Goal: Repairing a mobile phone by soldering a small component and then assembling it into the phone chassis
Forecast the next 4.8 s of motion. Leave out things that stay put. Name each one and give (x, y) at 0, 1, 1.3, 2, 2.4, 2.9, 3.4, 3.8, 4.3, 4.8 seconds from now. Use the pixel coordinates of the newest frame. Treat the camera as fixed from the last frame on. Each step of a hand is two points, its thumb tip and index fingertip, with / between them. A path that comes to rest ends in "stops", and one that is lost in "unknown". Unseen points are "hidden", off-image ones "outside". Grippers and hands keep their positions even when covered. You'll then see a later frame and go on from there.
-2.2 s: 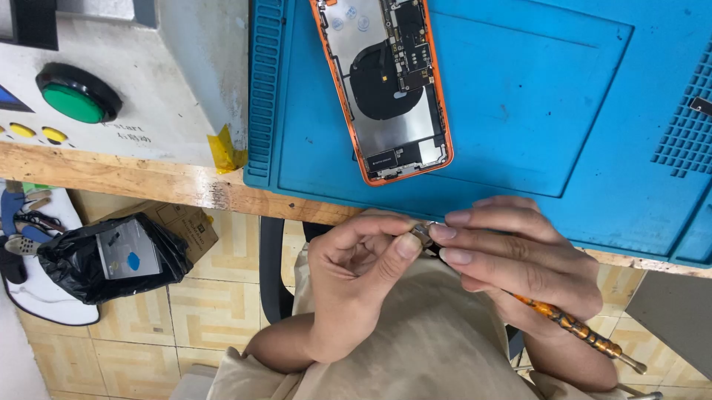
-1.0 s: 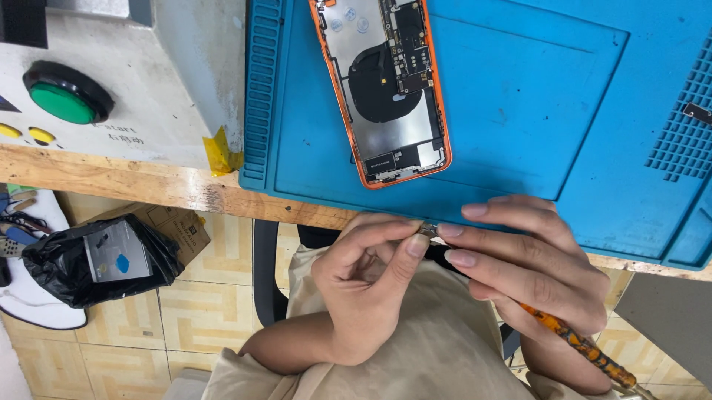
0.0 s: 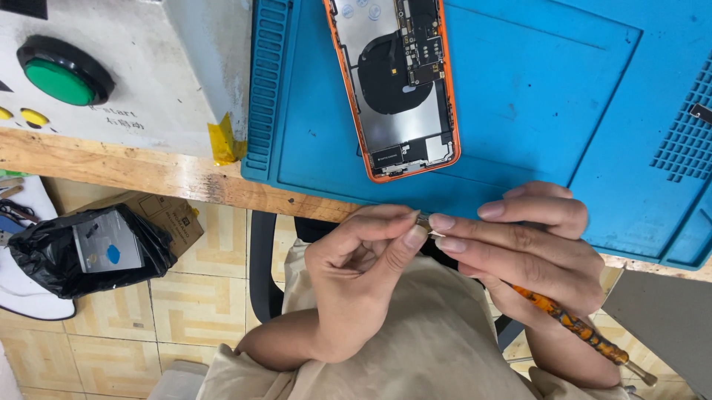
small metal phone component with yellow tape: (424, 222) (422, 234) (432, 230) (511, 203) (562, 207) (550, 203) (537, 201) (540, 197) (537, 193) (531, 197)
precision knife with orange patterned handle: (551, 309) (555, 293) (579, 303) (635, 351) (656, 334) hidden hidden hidden hidden hidden
left hand: (417, 237)/(411, 225) (415, 247)/(410, 233) (421, 240)/(411, 225) (503, 211)/(503, 201) (557, 212)/(555, 203) (544, 206)/(546, 199) (530, 207)/(532, 196) (534, 205)/(536, 197) (531, 202)/(532, 196) (525, 206)/(526, 201)
right hand: (457, 260)/(447, 243) (491, 274)/(453, 263) (513, 292)/(488, 269) (578, 324)/(581, 291) (680, 340)/(637, 306) (575, 262)/(572, 213) (574, 258)/(561, 208) (561, 266)/(538, 209) (562, 249)/(551, 198) (547, 261)/(535, 190)

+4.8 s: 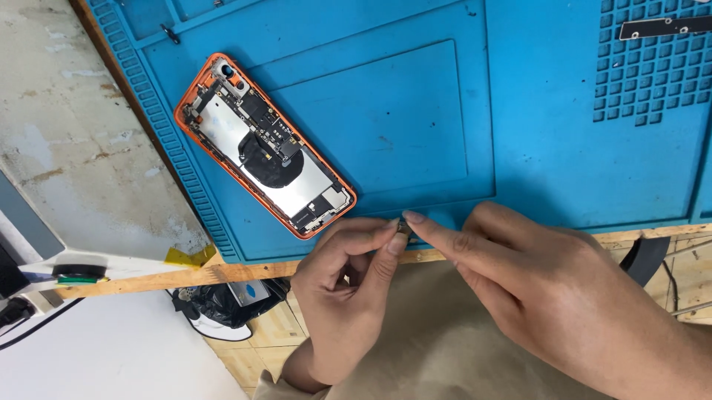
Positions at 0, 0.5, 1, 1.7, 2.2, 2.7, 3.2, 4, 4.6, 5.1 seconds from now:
small metal phone component with yellow tape: (403, 228) (383, 241) (375, 251) (370, 249) (360, 238) (352, 252) (351, 270) (352, 257) (360, 236) (362, 235)
left hand: (398, 240)/(396, 235) (378, 253)/(372, 251) (370, 261)/(367, 256) (368, 259)/(358, 254) (361, 251)/(354, 251) (350, 263)/(344, 261) (352, 276)/(347, 269) (355, 267)/(341, 266) (357, 246)/(351, 237) (357, 246)/(353, 237)
right hand: (462, 278)/(416, 214) (450, 269)/(398, 234) (440, 267)/(384, 245) (450, 275)/(385, 245) (445, 265)/(379, 233) (420, 272)/(366, 248) (409, 271)/(358, 259) (435, 280)/(369, 251) (447, 277)/(382, 222) (464, 270)/(396, 219)

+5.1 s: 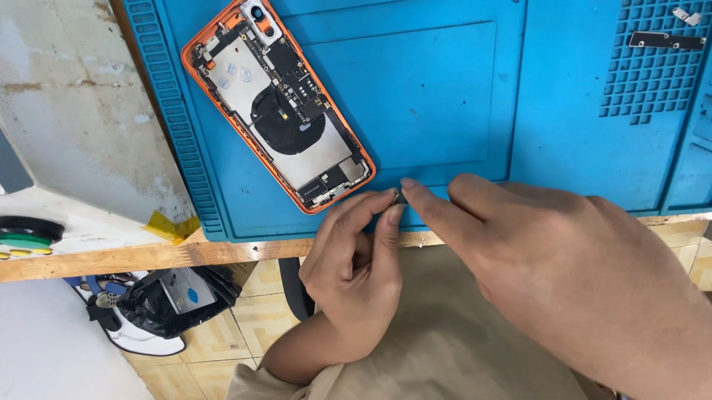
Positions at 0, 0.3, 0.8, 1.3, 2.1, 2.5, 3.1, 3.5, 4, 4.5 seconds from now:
small metal phone component with yellow tape: (398, 197) (400, 195) (405, 196) (407, 199) (411, 196) (406, 193) (410, 197) stops
left hand: (391, 208)/(388, 199) (392, 206)/(389, 198) (397, 207)/(393, 198) (401, 209)/(398, 201) (401, 207)/(402, 199) (400, 203)/(397, 195) (405, 206)/(399, 200) stops
right hand: (490, 239)/(426, 187) (507, 230)/(423, 188) (507, 229)/(423, 189) (492, 237)/(429, 191) (474, 239)/(427, 182) (481, 251)/(424, 186) (506, 222)/(423, 187) (502, 220)/(431, 196) (502, 208)/(456, 211) (504, 206)/(470, 211)

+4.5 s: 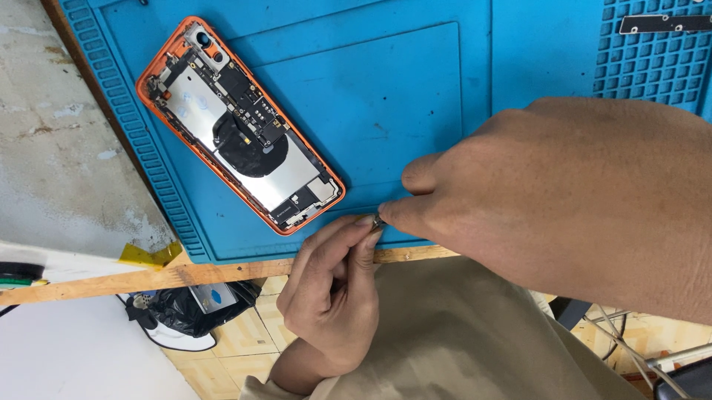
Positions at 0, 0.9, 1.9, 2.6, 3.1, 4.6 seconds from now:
left hand: (371, 234)/(363, 225) (370, 233)/(364, 223) (366, 232)/(349, 229) (361, 232)/(361, 231) (361, 231)/(366, 231) (377, 224)/(368, 226)
right hand: (476, 227)/(442, 231) (509, 215)/(401, 202) (445, 252)/(402, 224) (437, 253)/(401, 220) (432, 243)/(391, 215) (495, 254)/(405, 202)

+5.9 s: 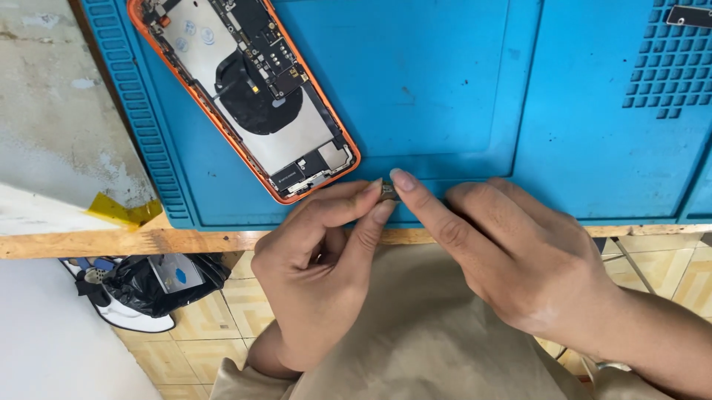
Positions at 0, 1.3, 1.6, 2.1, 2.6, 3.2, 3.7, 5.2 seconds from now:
small metal phone component with yellow tape: (388, 192) (384, 216) (380, 208) (370, 223) (365, 229) (377, 224) (370, 239) (363, 241)
left hand: (384, 207)/(375, 197) (381, 231)/(372, 223) (375, 223)/(371, 219) (365, 238)/(356, 229) (358, 245)/(349, 236) (372, 239)/(368, 233) (365, 253)/(356, 246) (360, 257)/(351, 248)
right hand: (459, 221)/(408, 178) (461, 240)/(410, 210) (445, 231)/(395, 199) (437, 236)/(387, 214) (429, 235)/(380, 222) (450, 247)/(390, 213) (429, 250)/(386, 232) (430, 263)/(378, 238)

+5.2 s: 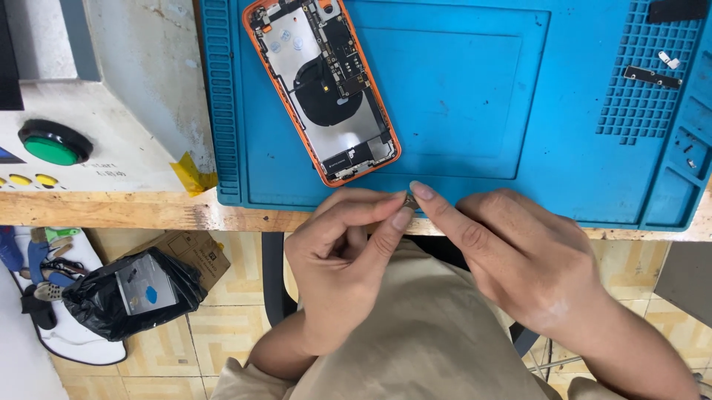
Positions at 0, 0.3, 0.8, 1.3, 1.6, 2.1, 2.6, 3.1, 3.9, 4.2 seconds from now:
small metal phone component with yellow tape: (409, 201) (417, 199) (404, 195) (404, 203) (426, 201) (473, 242) (474, 253) (492, 165) (481, 183) (478, 180)
precision knife with orange patterned handle: hidden hidden hidden hidden hidden outside (693, 374) (607, 288) (579, 257) (564, 268)
left hand: (404, 215)/(399, 205) (410, 210)/(406, 204) (400, 206)/(396, 202) (397, 214)/(392, 204) (418, 215)/(414, 196) (470, 253)/(479, 231) (481, 246)/(489, 241) (484, 197)/(496, 143) (476, 193)/(483, 167) (473, 192)/(477, 170)
right hand: (465, 215)/(427, 192) (474, 227)/(430, 191) (458, 213)/(416, 181) (452, 215)/(418, 190) (479, 218)/(457, 191) (563, 386)/(569, 367) (608, 330)/(595, 308) (528, 249)/(532, 219) (525, 232)/(521, 203) (502, 251)/(508, 213)

